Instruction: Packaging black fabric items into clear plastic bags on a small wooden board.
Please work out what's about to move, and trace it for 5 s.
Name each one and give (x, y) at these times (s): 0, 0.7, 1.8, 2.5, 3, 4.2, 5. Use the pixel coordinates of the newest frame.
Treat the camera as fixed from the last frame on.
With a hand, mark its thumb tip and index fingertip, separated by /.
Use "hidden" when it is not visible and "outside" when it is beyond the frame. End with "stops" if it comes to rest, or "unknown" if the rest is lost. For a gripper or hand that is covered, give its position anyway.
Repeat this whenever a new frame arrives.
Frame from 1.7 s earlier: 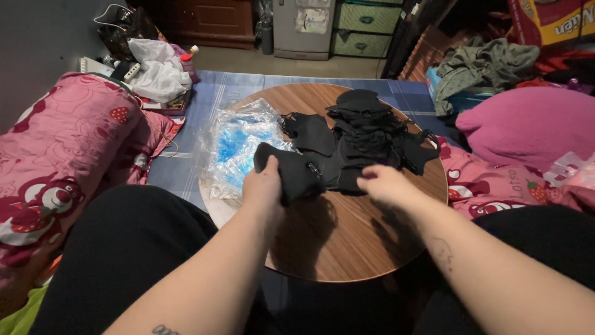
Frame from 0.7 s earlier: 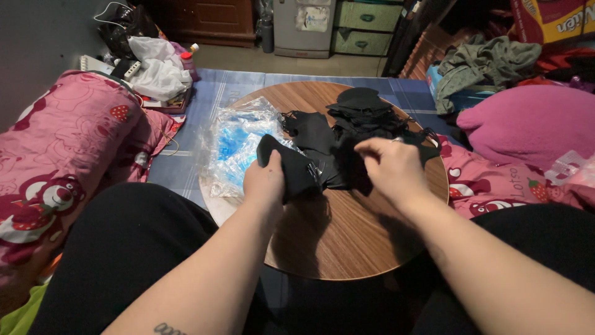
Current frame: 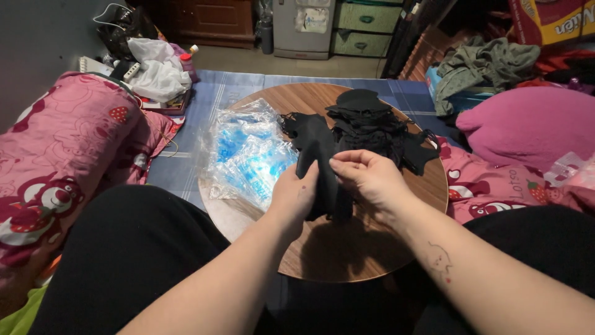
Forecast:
stack of black fabric masks: (316, 181) (266, 144) (324, 182) (334, 186) (297, 166) (281, 164) (279, 163)
black fabric mask: (333, 184) (374, 182) (342, 180) (340, 184) hidden hidden hidden
black fabric mask: hidden (295, 191) (295, 191) (295, 191) (295, 191) (316, 228) (323, 219)
left hand: (318, 155)/(319, 169) (272, 146)/(272, 151) (332, 150)/(340, 170) (344, 158)/(342, 174) (293, 135)/(298, 149) (267, 136)/(268, 150) (267, 135)/(267, 152)
right hand: (330, 164)/(336, 158) (384, 154)/(386, 141) (343, 158)/(352, 137) (334, 155)/(344, 147) (341, 189)/(347, 179) (331, 212)/(356, 191) (327, 207)/(337, 204)

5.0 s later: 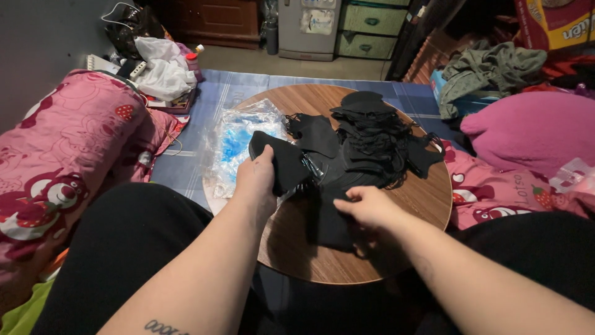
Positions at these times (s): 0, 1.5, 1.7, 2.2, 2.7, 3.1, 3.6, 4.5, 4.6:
stack of black fabric masks: (284, 164) (320, 188) (324, 188) (333, 185) (325, 187) (325, 190) (324, 189) (332, 182) (331, 183)
black fabric mask: (333, 220) (337, 185) (337, 185) (339, 183) hidden hidden hidden hidden hidden
left hand: (273, 136)/(272, 152) (324, 140)/(330, 162) (321, 135)/(331, 166) (335, 157)/(335, 176) (332, 151)/(327, 169) (343, 166)/(331, 176) (348, 177)/(335, 184) (342, 169)/(331, 178) (338, 165)/(327, 174)
right hand: (331, 209)/(341, 205) (340, 165)/(347, 157) (340, 165)/(349, 157) (332, 189)/(339, 142) (334, 224)/(333, 147) (330, 230)/(329, 141) (326, 233)/(329, 139) (323, 205)/(339, 132) (325, 226)/(333, 132)

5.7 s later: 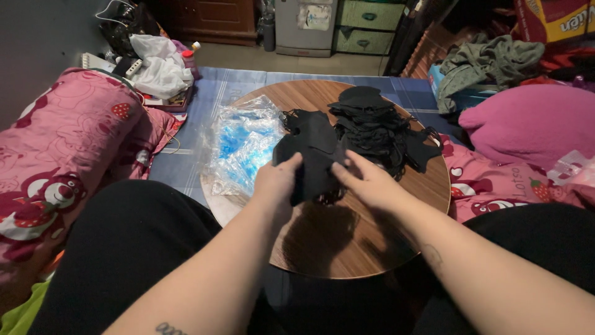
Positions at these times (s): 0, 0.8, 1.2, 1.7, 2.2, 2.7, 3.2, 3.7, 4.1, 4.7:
stack of black fabric masks: (310, 169) (290, 167) (289, 167) (290, 171) (288, 169) (305, 177) (320, 182) (322, 182) (333, 180) (331, 185)
black fabric mask: hidden (352, 171) (355, 191) (352, 192) (346, 179) (330, 169) (332, 173) (331, 174) (335, 176) hidden
left hand: (310, 150)/(300, 161) (282, 145)/(270, 158) (284, 143)/(271, 158) (288, 147)/(275, 158) (284, 149)/(272, 159) (320, 164)/(319, 164) (289, 129)/(324, 159) (286, 129)/(323, 161) (333, 131)/(329, 154) (341, 158)/(333, 168)
right hand: (326, 169)/(341, 153) (357, 191)/(370, 175) (361, 210)/(377, 227) (357, 206)/(376, 178) (350, 165)/(361, 160) (338, 159)/(341, 139) (337, 163)/(339, 146) (337, 163)/(341, 144) (338, 165)/(340, 146) (334, 163)/(331, 152)

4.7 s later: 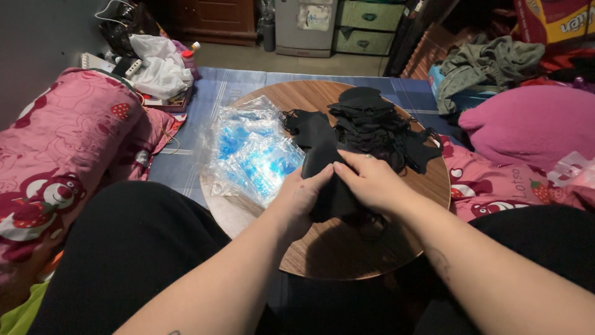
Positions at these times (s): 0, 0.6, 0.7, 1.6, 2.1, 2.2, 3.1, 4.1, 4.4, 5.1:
stack of black fabric masks: (331, 186) (344, 186) (344, 187) (339, 199) (334, 194) (334, 196) (333, 193) (333, 200) (328, 199) (321, 189)
clear plastic bag: (264, 167) (272, 168) (270, 168) (268, 169) (310, 152) (318, 155) (314, 154) (321, 171) (312, 175) (309, 172)
left hand: (340, 159)/(333, 169) (289, 194)/(273, 188) (281, 201)/(268, 196) (276, 205)/(271, 206) (298, 172)/(294, 171) (310, 172)/(308, 165) (323, 166)/(321, 156) (328, 161)/(330, 162) (319, 166)/(317, 168) (317, 154)/(310, 158)
right hand: (334, 164)/(330, 153) (348, 169)/(352, 162) (349, 170)/(352, 163) (337, 184)/(340, 179) (339, 189)/(338, 176) (340, 190)/(335, 176) (339, 191)/(335, 178) (337, 195)/(332, 183) (330, 195)/(330, 184) (331, 188)/(329, 177)

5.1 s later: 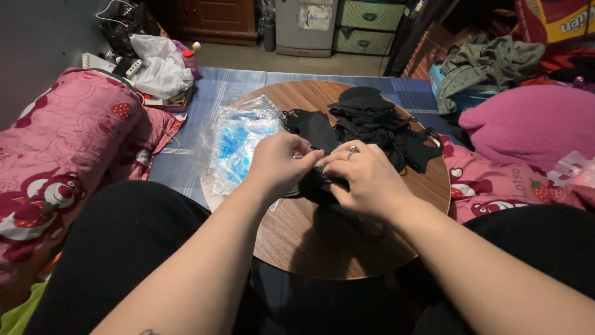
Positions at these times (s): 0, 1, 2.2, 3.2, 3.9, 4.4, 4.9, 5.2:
stack of black fabric masks: (321, 189) (315, 185) (314, 187) (311, 189) stops
clear plastic bag: (309, 171) (307, 161) (305, 168) (303, 170) (304, 169) (301, 160) (288, 158) (280, 152)
left hand: (317, 154)/(310, 157) (308, 155)/(288, 142) (302, 165)/(305, 166) (314, 173)/(303, 161) (302, 166)/(299, 161) (270, 160)/(278, 167) (265, 148)/(280, 155) (253, 135)/(271, 133)
right hand: (332, 187)/(329, 177) (329, 186)/(325, 174) (323, 190)/(318, 182) (324, 193)/(322, 183) (323, 192)/(321, 182) (321, 197)/(318, 189) stops

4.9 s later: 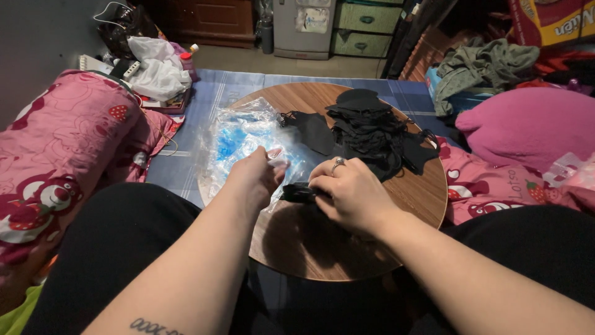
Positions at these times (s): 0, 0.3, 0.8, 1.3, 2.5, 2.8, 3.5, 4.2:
stack of black fabric masks: (305, 193) (305, 192) (321, 211) (326, 212) (336, 207) (359, 191) (347, 195) (348, 187)
clear plastic bag: (286, 160) (278, 154) (313, 163) (322, 164) (332, 164) (335, 162) (334, 169) (335, 172)
left hand: (263, 151)/(278, 157) (251, 137)/(269, 136) (315, 149)/(316, 163) (312, 153)/(307, 177) (322, 144)/(328, 152) (326, 145)/(333, 155) (327, 147)/(333, 154) (329, 156)/(333, 157)
right hand: (318, 198)/(317, 189) (319, 199)/(316, 190) (327, 207)/(319, 165) (330, 211)/(321, 166) (336, 188)/(318, 179) (344, 182)/(335, 179) (346, 178)/(337, 186) (345, 161)/(339, 171)

